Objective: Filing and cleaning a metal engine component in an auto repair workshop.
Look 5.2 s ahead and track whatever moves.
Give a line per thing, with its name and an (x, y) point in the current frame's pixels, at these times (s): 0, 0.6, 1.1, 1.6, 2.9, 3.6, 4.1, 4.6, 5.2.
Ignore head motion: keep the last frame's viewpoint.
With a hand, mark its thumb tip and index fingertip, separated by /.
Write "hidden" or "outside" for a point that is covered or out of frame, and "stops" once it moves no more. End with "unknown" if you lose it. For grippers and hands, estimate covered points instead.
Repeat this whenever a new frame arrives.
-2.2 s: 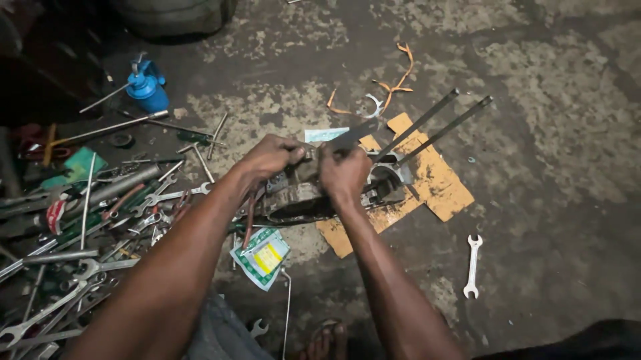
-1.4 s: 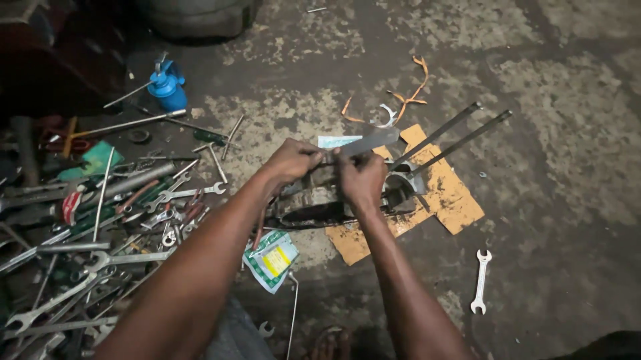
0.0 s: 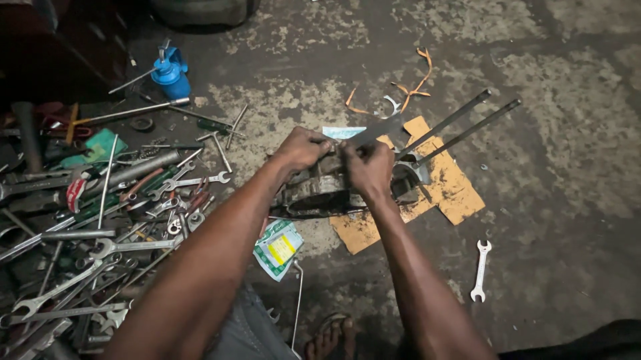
metal engine crankcase with two long studs: (337, 182) (336, 184) (367, 173) (371, 171) (363, 180) (364, 178) (364, 176) (370, 176) (370, 176)
flat steel scraper blade: (373, 133) (369, 127) (468, 174) (425, 154) (393, 168) (395, 156) (442, 158) (408, 183) (400, 182)
left hand: (330, 146)/(330, 144) (329, 146)/(330, 143) (364, 186)/(351, 136) (366, 186)/(365, 134) (369, 186)/(361, 135) (370, 187)/(359, 144) (367, 185)/(357, 142) (372, 185)/(359, 145) (375, 189)/(362, 148)
right hand: (346, 144)/(356, 148) (343, 145)/(352, 143) (438, 166)/(437, 170) (413, 151)/(414, 160) (383, 163)/(388, 153) (384, 162)/(383, 151) (425, 160)/(426, 149) (396, 197)/(403, 169) (400, 197)/(390, 176)

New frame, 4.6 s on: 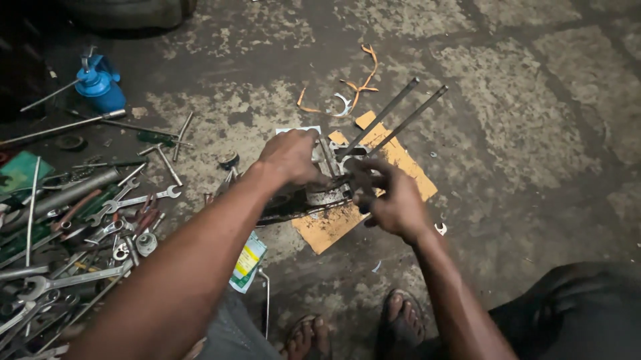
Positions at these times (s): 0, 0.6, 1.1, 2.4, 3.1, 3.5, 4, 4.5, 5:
flat steel scraper blade: (363, 180) (355, 179) (336, 178) (332, 180) (351, 178) (339, 188) stops
left hand: (327, 185)/(310, 146) (331, 189)/(314, 149) (324, 181)/(313, 143) (332, 165)/(306, 145) (318, 171)/(307, 140) (315, 188)/(310, 143) (317, 191)/(312, 139) (324, 181)/(312, 137) (319, 175)/(310, 140)
right hand: (352, 196)/(355, 166) (356, 195)/(344, 175) (339, 206)/(339, 181) (340, 187)/(340, 196) (356, 180)/(356, 197) (338, 186)/(339, 174) (330, 197)/(336, 207) (337, 195)/(348, 200) (338, 197)/(344, 201)

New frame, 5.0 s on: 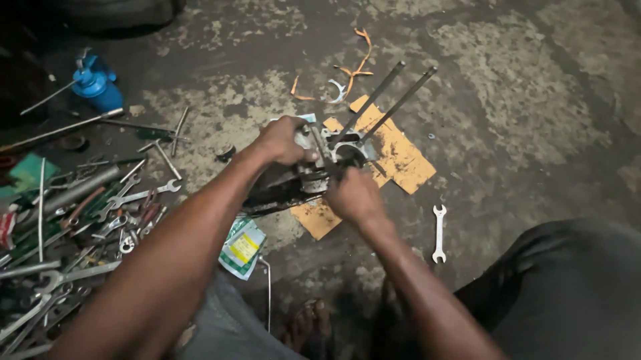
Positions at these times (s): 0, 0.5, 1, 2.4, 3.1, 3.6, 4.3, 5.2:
flat steel scraper blade: (333, 170) (331, 177) (347, 155) (329, 145) (319, 129) (337, 141) (324, 135) (323, 177)
left hand: (314, 159)/(305, 125) (309, 144)/(304, 129) (308, 159)/(306, 125) (315, 158)/(305, 119) (308, 154)/(305, 122) (316, 152)/(305, 121) (306, 152)/(306, 123) (293, 182)/(299, 124)
right hand: (332, 180)/(339, 184) (334, 179)/(344, 183) (341, 158)/(338, 148) (326, 156)/(334, 151) (325, 145)/(337, 144) (324, 149)/(327, 146) (321, 140)/(334, 146) (317, 175)/(309, 178)

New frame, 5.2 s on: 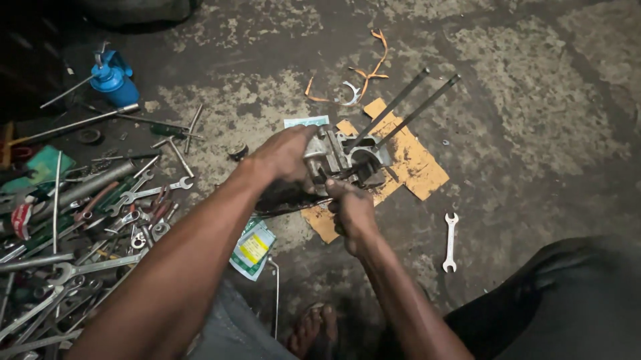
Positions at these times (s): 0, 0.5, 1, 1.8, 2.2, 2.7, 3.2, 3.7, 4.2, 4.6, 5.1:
metal engine crankcase with two long studs: (324, 164) (326, 164) (323, 161) (324, 162) (312, 157) (318, 152) (313, 159) (323, 160) (314, 158) stops
flat steel scraper blade: (337, 184) (349, 188) (338, 182) (326, 174) (321, 170) (323, 167) (315, 167) (322, 173) (324, 172) (329, 170) (329, 166)
left hand: (306, 189)/(314, 130) (307, 190)/(315, 129) (307, 184)/(316, 126) (302, 168)/(315, 128) (297, 169)/(305, 132) (302, 168)/(297, 127) (302, 167)/(299, 135) (308, 165)/(305, 138) (312, 178)/(298, 138) stops
right hand: (330, 182)/(322, 185) (337, 191)/(343, 187) (332, 181)/(333, 180) (319, 160)/(316, 168) (322, 166)/(318, 174) (321, 162)/(319, 170) (317, 159)/(310, 161) (326, 166)/(323, 165) (321, 166)/(320, 171) (325, 166)/(324, 171) (334, 162)/(333, 170)

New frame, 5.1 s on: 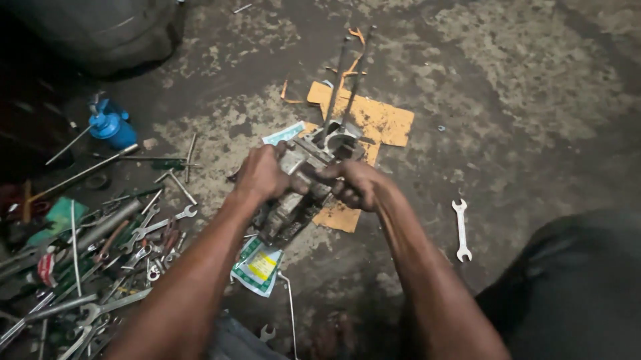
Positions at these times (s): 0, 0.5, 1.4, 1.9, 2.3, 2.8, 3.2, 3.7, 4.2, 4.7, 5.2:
flat steel scraper blade: (320, 177) (322, 195) (319, 181) (318, 177) (317, 187) (322, 181) (336, 175) (320, 175) (327, 177) (313, 191) (315, 190)
left hand: (304, 192)/(286, 155) (296, 183)/(287, 157) (304, 192)/(287, 156) (304, 190)/(279, 156) (303, 190)/(281, 160) (299, 186)/(282, 162) (304, 191)/(281, 153) (304, 191)/(282, 162) (289, 171)/(284, 150) (295, 154)/(283, 163) (296, 157)/(281, 159)
right hand: (325, 173)/(326, 180) (313, 183)/(320, 191) (324, 173)/(324, 181) (318, 174)/(326, 182) (317, 179)/(316, 185) (318, 176)/(318, 183) (332, 177)/(337, 173) (327, 187)/(330, 186) (320, 181)/(332, 196) (311, 201)/(318, 201) (316, 203)/(322, 206)

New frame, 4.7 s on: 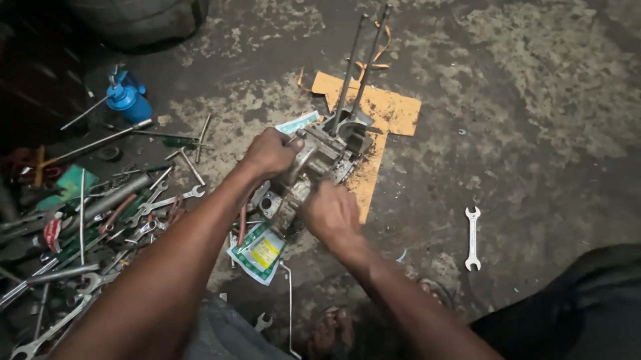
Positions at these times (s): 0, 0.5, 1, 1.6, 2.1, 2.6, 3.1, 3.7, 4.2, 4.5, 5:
flat steel scraper blade: (319, 185) (321, 184) (315, 180) (314, 191) (331, 179) (314, 179) (322, 184) (325, 182) (324, 197) (315, 193) (329, 182)
right hand: (315, 195)/(322, 195) (320, 197)/(326, 201) (321, 191)/(327, 195) (306, 185)/(312, 209) (327, 183)/(337, 184) (315, 186)/(315, 187) (328, 197)/(333, 198) (320, 191)/(321, 192) (330, 210)/(332, 204) (321, 210)/(324, 211) (330, 189)/(330, 187)

